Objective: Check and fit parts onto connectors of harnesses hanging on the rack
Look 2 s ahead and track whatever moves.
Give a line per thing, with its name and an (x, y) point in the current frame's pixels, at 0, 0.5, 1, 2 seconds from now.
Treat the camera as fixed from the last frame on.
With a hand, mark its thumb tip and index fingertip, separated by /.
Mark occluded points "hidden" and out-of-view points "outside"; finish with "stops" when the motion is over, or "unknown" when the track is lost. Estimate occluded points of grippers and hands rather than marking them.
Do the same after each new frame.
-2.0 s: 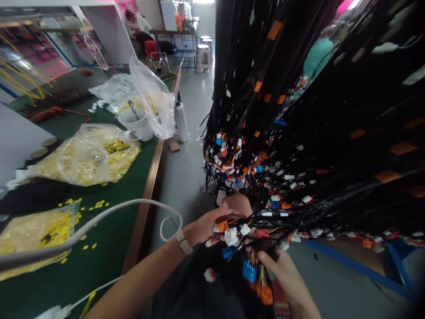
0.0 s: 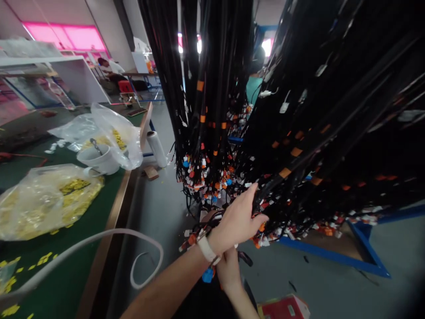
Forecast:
bundle of black wire harnesses with connectors: (256, 202) (264, 184) (256, 157) (282, 134)
left hand: (263, 215)/(256, 185) (259, 203)/(251, 207) (234, 189)/(228, 192) (288, 141)/(281, 119)
right hand: (216, 241)/(212, 237) (326, 202)/(323, 195) (291, 172)/(284, 164) (267, 181)/(272, 168)

